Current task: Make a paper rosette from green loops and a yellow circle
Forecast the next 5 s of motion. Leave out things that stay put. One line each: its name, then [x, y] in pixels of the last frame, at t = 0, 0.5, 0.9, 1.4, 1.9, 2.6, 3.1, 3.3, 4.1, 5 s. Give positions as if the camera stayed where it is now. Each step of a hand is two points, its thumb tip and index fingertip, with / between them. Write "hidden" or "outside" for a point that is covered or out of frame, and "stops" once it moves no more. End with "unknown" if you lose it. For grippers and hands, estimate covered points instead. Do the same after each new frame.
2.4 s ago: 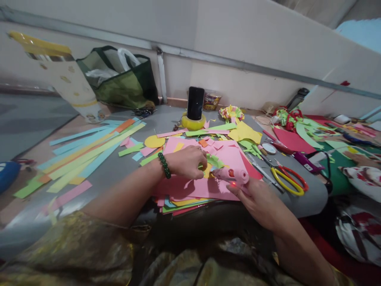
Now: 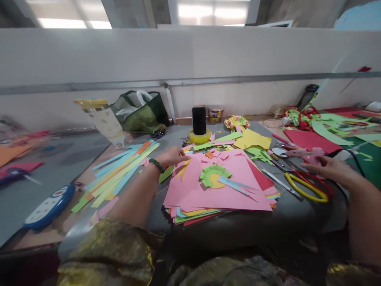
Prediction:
yellow notched paper ribbon tail: [183, 169] [200, 162] [227, 182] [231, 190] [224, 190] [225, 192] [227, 194] [228, 197] [225, 192] [219, 187]
left hand: [191, 161]/[184, 162] [202, 153]/[193, 154] [231, 171]/[218, 170] [220, 168]/[219, 169] [205, 179]/[211, 181] [214, 187]/[214, 192] [214, 187]/[216, 191] [214, 187]/[216, 190] [216, 185]/[216, 188] [211, 186]/[213, 188]

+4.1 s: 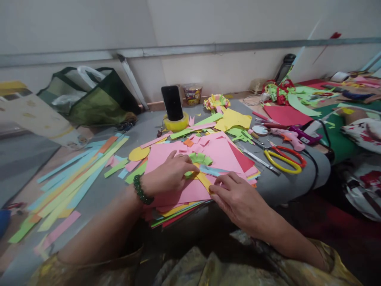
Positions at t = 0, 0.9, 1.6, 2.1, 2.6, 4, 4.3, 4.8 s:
green paper rosette with yellow circle and blue tail: [199, 163] [199, 163] [196, 166] [192, 164] [185, 136] [189, 130] [182, 130] [182, 128]
yellow notched paper ribbon tail: [205, 182] [199, 177] [210, 185] [205, 184] [188, 165] [190, 153] [186, 156] [189, 156]
left hand: [196, 176]/[197, 178] [191, 177]/[193, 179] [180, 161]/[187, 155] [189, 159]/[188, 145] [192, 146]/[187, 139] [184, 136]/[187, 137] [191, 141]/[186, 137] [191, 141]/[185, 138]
right hand: [212, 192]/[209, 193] [205, 183]/[202, 181] [216, 155]/[210, 153] [197, 159]/[195, 151] [195, 136]/[196, 127] [193, 141]/[194, 129] [210, 116]/[202, 115] [188, 147]/[190, 133]

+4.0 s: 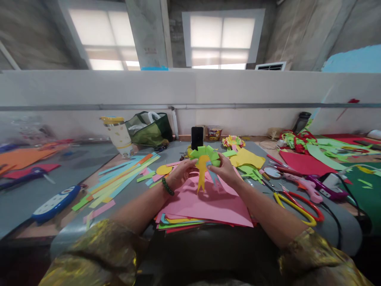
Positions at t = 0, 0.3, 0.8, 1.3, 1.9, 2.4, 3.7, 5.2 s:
green paper rosette with yellow circle and blue tail: [204, 157] [199, 157] [200, 155] [198, 160] [194, 161] [192, 156] [194, 158] [193, 159]
yellow notched paper ribbon tail: [202, 176] [198, 177] [200, 177] [202, 179] [201, 181] [200, 168] [204, 173] [199, 168]
left hand: [200, 161]/[202, 163] [204, 166]/[201, 163] [204, 165]/[200, 163] [195, 158]/[198, 158] [195, 165]/[195, 162] [195, 159]/[192, 157] [197, 160]/[193, 159] [197, 161]/[194, 159]
right hand: [206, 166]/[208, 158] [221, 150]/[216, 149] [201, 170]/[205, 160] [204, 172]/[205, 160] [203, 169]/[203, 162] [201, 168]/[205, 166] [197, 171]/[209, 169] [202, 171]/[203, 175]

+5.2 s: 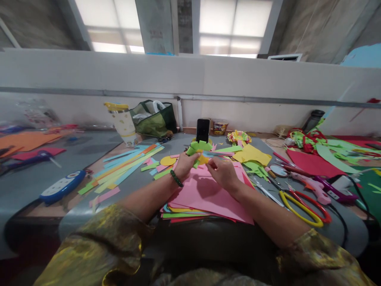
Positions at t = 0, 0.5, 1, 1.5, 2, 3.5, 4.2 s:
yellow notched paper ribbon tail: [205, 161] [204, 161] [204, 162] [203, 163] [203, 163] [209, 173] [209, 171]

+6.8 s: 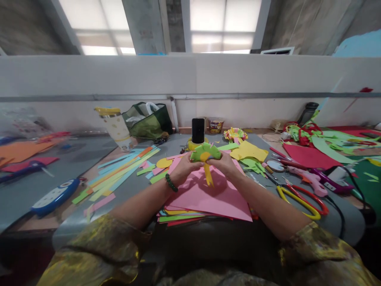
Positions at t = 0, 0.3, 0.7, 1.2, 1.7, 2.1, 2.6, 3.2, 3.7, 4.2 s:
green paper rosette with yellow circle and blue tail: [205, 153] [204, 154] [206, 152] [205, 153] [207, 153] [202, 151] [198, 152] [198, 152] [200, 151] [202, 150]
yellow notched paper ribbon tail: [208, 172] [205, 174] [202, 174] [201, 176] [202, 176] [197, 173] stops
left hand: [208, 165]/[203, 156] [205, 166]/[202, 153] [208, 164]/[204, 150] [209, 165]/[204, 156] [208, 164]/[203, 154] [205, 159]/[201, 151] [204, 158]/[199, 156] [203, 157]/[198, 155] [206, 158]/[201, 155] [207, 158]/[203, 156]
right hand: [206, 161]/[207, 156] [208, 159]/[208, 154] [209, 159]/[210, 153] [206, 159]/[208, 154] [206, 159]/[209, 154] [204, 158]/[207, 155] [203, 166]/[204, 157] [199, 166]/[201, 159] [203, 161]/[207, 154] [205, 158]/[208, 152]

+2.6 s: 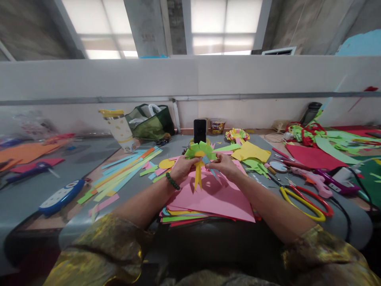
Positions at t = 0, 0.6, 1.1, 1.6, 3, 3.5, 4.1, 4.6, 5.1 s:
pink hot glue gun: [316, 180] [316, 180] [316, 180] [316, 180] hidden hidden [263, 164] [219, 168] [219, 167]
green paper rosette with yellow circle and blue tail: [200, 153] [200, 152] [202, 152] [204, 151] [210, 169] stops
yellow notched paper ribbon tail: [198, 175] [197, 174] [197, 174] [198, 172] [207, 183] [205, 182] [198, 190] [201, 186] [204, 186]
left hand: [206, 159]/[201, 157] [206, 158]/[200, 155] [208, 159]/[203, 155] [209, 159]/[205, 157] [212, 185]/[203, 179] [206, 182]/[204, 177] [198, 180]/[201, 180] [199, 180]/[203, 179] [202, 179]/[202, 181]
right hand: [205, 167]/[206, 158] [202, 167]/[203, 159] [205, 162]/[209, 155] [207, 159]/[210, 152] unknown

